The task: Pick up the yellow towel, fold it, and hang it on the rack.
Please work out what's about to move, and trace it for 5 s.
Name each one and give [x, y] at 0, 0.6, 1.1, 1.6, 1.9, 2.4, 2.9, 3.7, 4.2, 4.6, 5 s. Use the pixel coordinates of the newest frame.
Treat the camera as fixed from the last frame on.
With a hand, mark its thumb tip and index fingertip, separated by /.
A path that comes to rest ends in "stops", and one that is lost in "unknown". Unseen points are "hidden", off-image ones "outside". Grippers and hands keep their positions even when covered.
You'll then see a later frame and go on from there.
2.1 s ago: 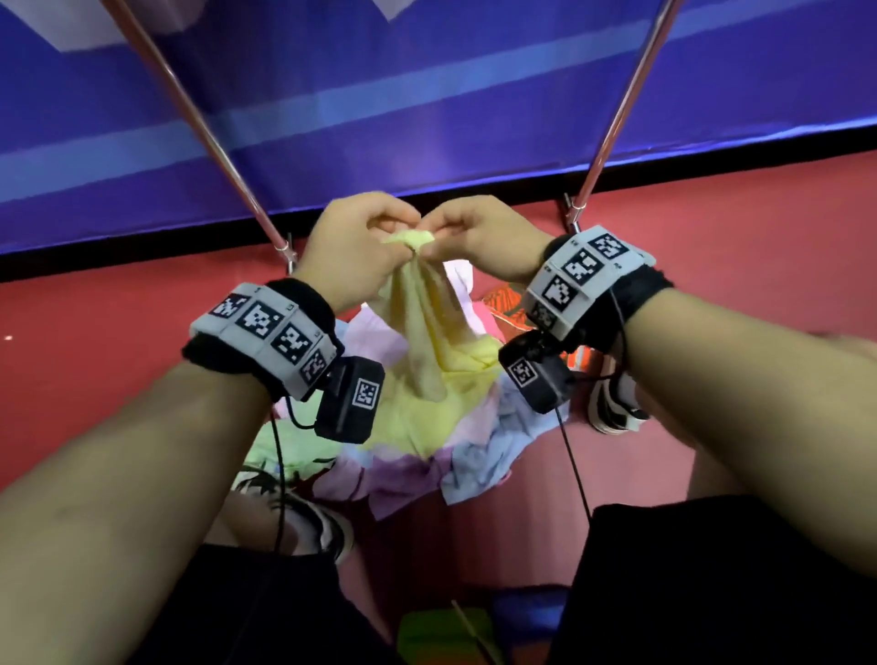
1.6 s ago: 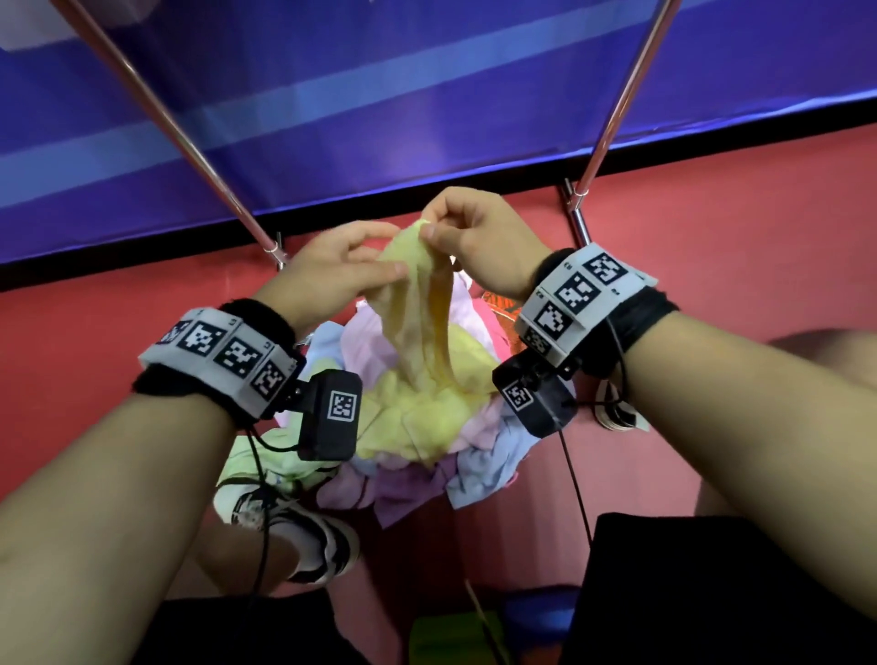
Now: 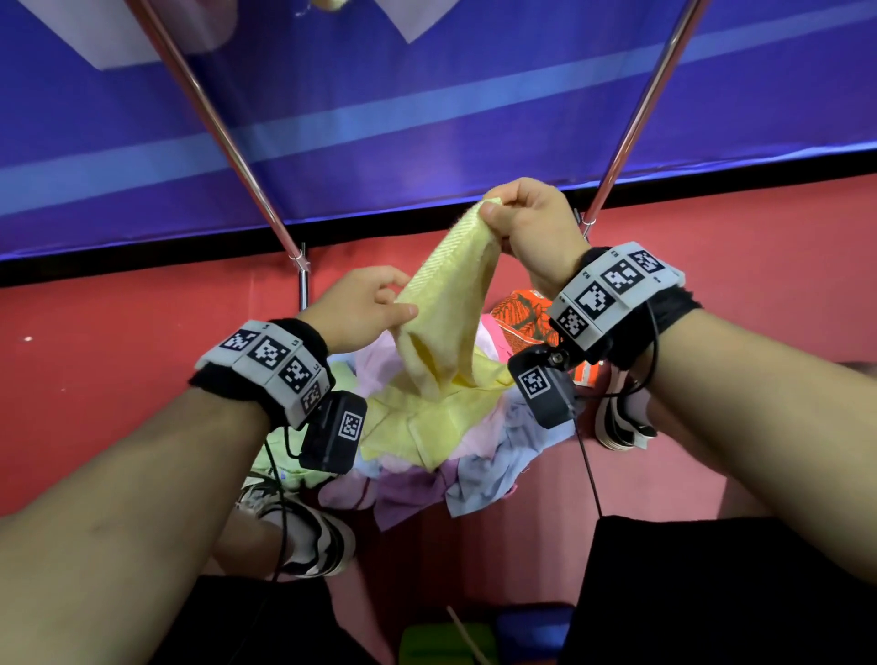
yellow towel: [441, 350] [435, 353] [426, 351] [428, 325] [428, 342] [436, 336] [431, 333] [433, 349] stops
left hand: [415, 311]/[421, 297] [401, 245]/[403, 205] [411, 274]/[410, 228] [380, 236]/[393, 226] [409, 240]/[428, 220] [405, 270]/[413, 238] [399, 238]/[407, 223] [415, 247]/[420, 221] [420, 238]/[418, 221] [404, 241]/[409, 217] [399, 245]/[420, 226]
right hand: [480, 215]/[483, 210] [460, 240]/[456, 229] [441, 233]/[437, 227] [467, 207]/[467, 207] [425, 253]/[424, 244] [456, 210]/[458, 205] [454, 212]/[454, 209] [436, 244]/[432, 238] [422, 249]/[413, 239] [444, 256]/[419, 232] [438, 262]/[418, 175]

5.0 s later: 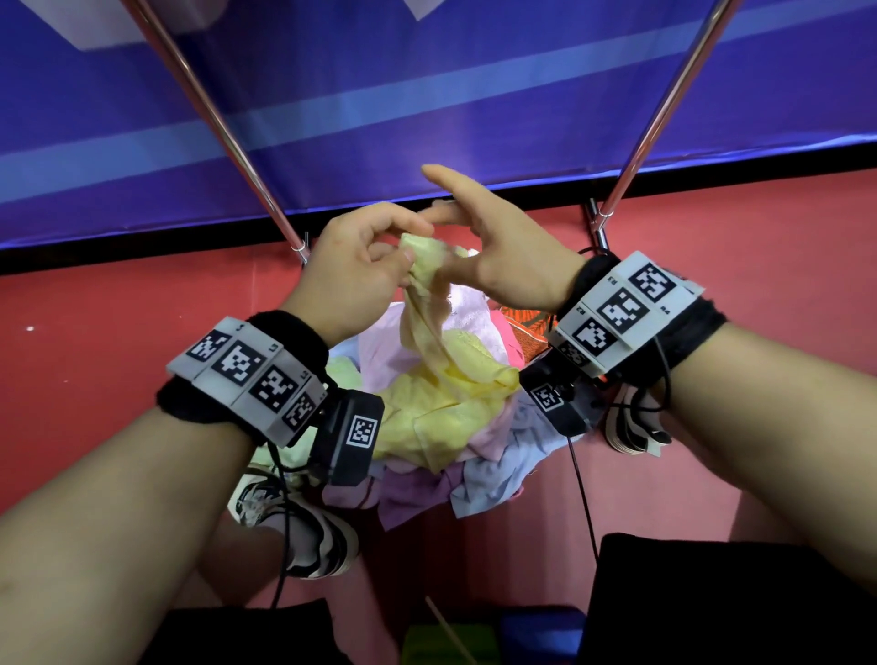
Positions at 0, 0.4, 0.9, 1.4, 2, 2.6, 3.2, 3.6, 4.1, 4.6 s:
yellow towel: [441, 370] [434, 347] [420, 329] [425, 321] [448, 319] hidden hidden hidden hidden hidden
left hand: [405, 252]/[428, 232] [346, 202]/[373, 186] [296, 188]/[322, 170] [299, 189]/[322, 173] unknown
right hand: [447, 271]/[427, 174] [457, 280]/[425, 213] [467, 258]/[435, 239] [479, 226]/[490, 232] outside unknown

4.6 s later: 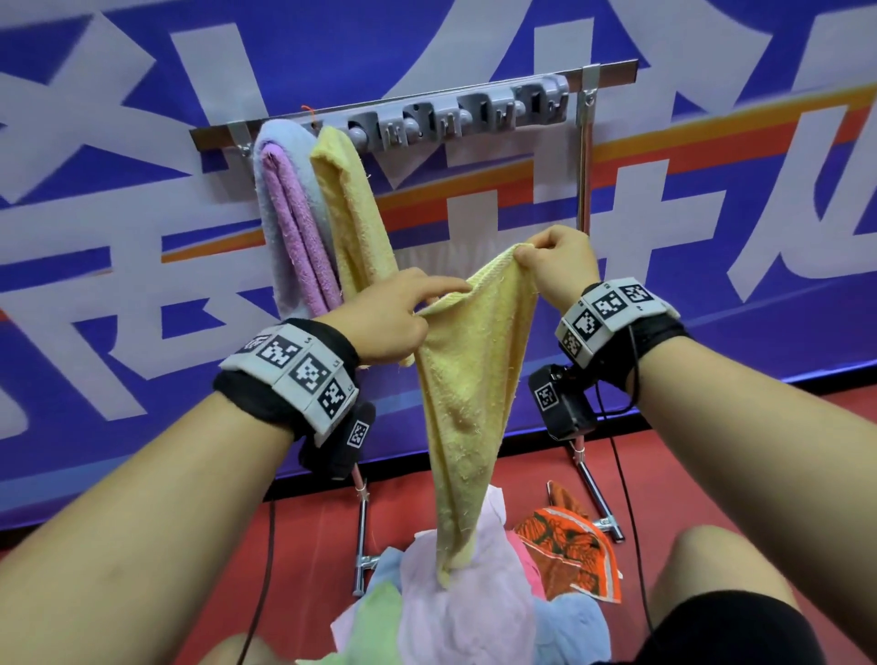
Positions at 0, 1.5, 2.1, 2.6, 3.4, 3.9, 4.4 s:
yellow towel: [470, 391] [464, 422] [452, 424] [457, 434] [454, 423] [444, 416] [448, 405]
left hand: [410, 317]/[473, 285] [401, 313]/[426, 267] [434, 317]/[452, 283] [439, 307]/[430, 257] [435, 274]/[435, 249] [417, 277]/[421, 242] [390, 258]/[395, 228]
right hand: [521, 247]/[521, 249] [476, 269]/[482, 270] [447, 302]/[439, 295] [448, 299]/[440, 291] [458, 290]/[426, 266] [457, 288]/[463, 253] [460, 251]/[482, 243]

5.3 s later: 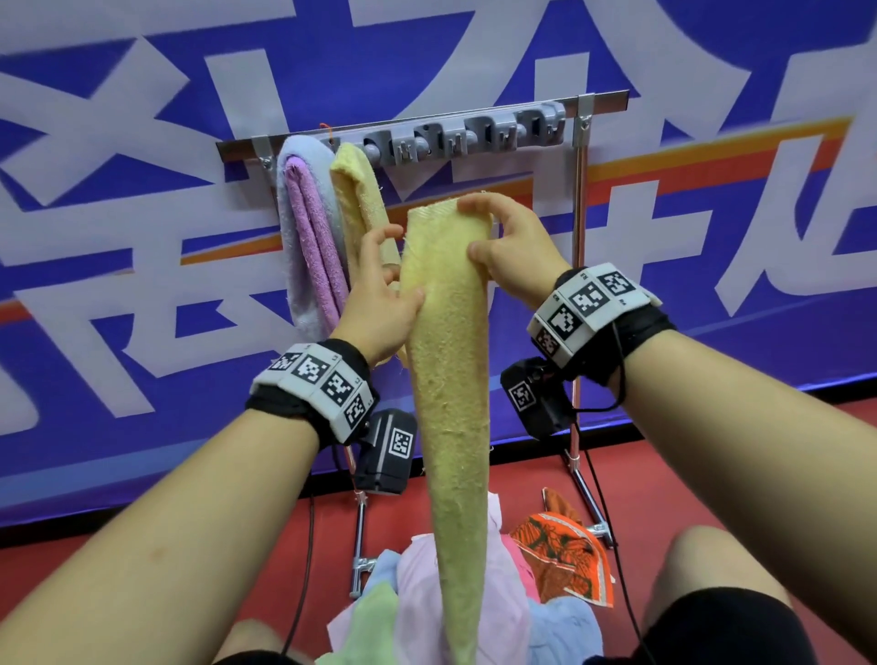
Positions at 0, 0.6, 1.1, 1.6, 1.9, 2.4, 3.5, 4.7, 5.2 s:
yellow towel: [451, 398] [437, 393] [436, 394] [474, 399] [465, 383] [442, 381] [454, 386] [445, 393] [466, 373]
left hand: [420, 289]/[408, 234] [414, 279]/[430, 243] [396, 271]/[402, 233] [457, 330]/[416, 255] [452, 310]/[470, 276] [420, 263]/[414, 219] [433, 286]/[440, 247] [422, 281]/[417, 253] [445, 247]/[454, 261]
right hand: [475, 252]/[454, 205] [466, 282]/[452, 269] [457, 327]/[430, 314] [484, 275]/[459, 241] [492, 265]/[472, 230] [466, 282]/[448, 267] [479, 260]/[456, 222] [458, 256]/[442, 271] [472, 186]/[437, 216]

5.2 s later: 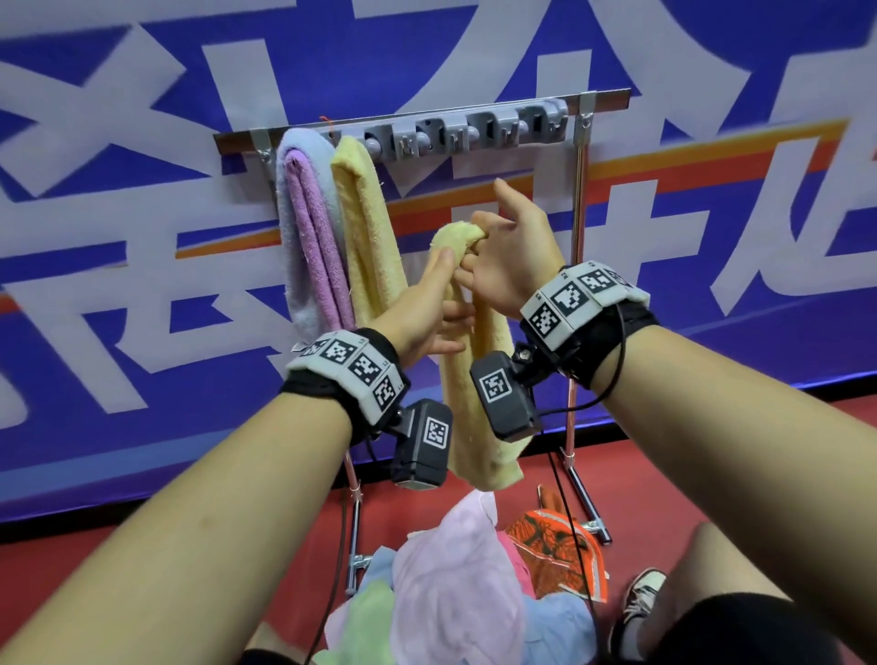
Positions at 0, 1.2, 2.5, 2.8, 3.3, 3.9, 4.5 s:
yellow towel: [469, 370] [404, 303] [351, 215] [345, 216] [351, 221] [359, 230] [365, 235]
left hand: [450, 244]/[457, 257] [378, 164]/[406, 162] [322, 72]/[324, 101] [323, 91]/[336, 113] [333, 119]/[372, 138] [336, 167]/[358, 189] [364, 217]/[370, 233]
right hand: [478, 181]/[442, 212] [426, 135]/[384, 173] [338, 72]/[345, 126] [357, 98]/[341, 124] [371, 115]/[350, 148] [389, 140]/[379, 156] [401, 180]/[388, 204]

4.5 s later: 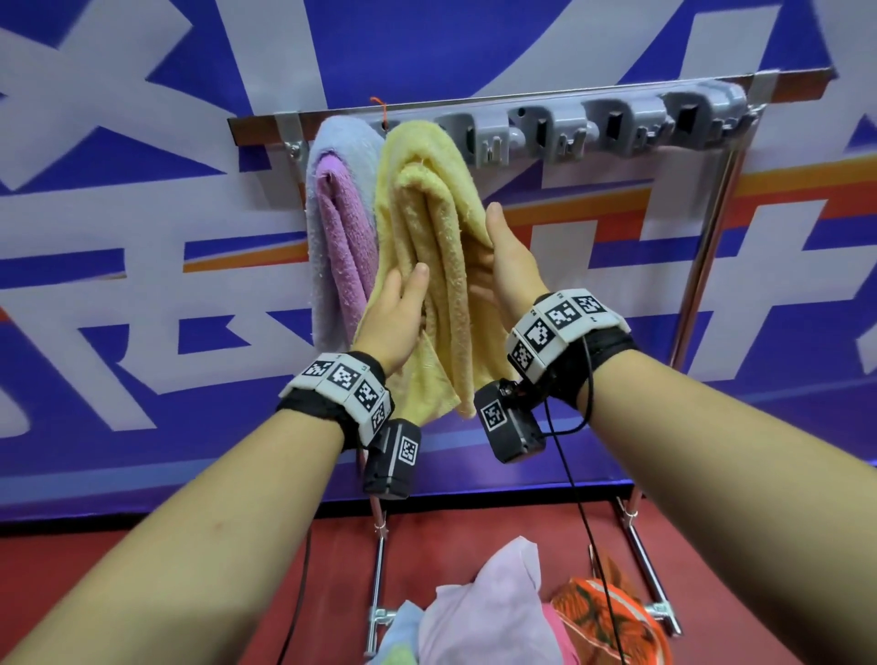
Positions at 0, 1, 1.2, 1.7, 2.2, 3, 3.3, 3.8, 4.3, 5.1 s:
yellow towel: [425, 274] [419, 273] [435, 259] [413, 268] [426, 273] [439, 254] [443, 249] [434, 260] [439, 288] [444, 295]
left hand: [428, 255]/[430, 269] [415, 252]/[406, 247] [426, 260]/[404, 247] [412, 294]/[390, 279] [444, 314]/[385, 260] [492, 353]/[445, 300] [504, 333]/[455, 285] [480, 379]/[430, 321] [496, 339]/[466, 272] [510, 448]/[497, 419]
right hand: [485, 202]/[457, 229] [470, 228]/[456, 235] [491, 213]/[478, 223] [483, 268]/[463, 293] [480, 274]/[466, 285] [501, 300]/[472, 320] [511, 286]/[481, 308] [505, 325]/[494, 340] [567, 319]/[557, 325] [571, 437]/[554, 427]

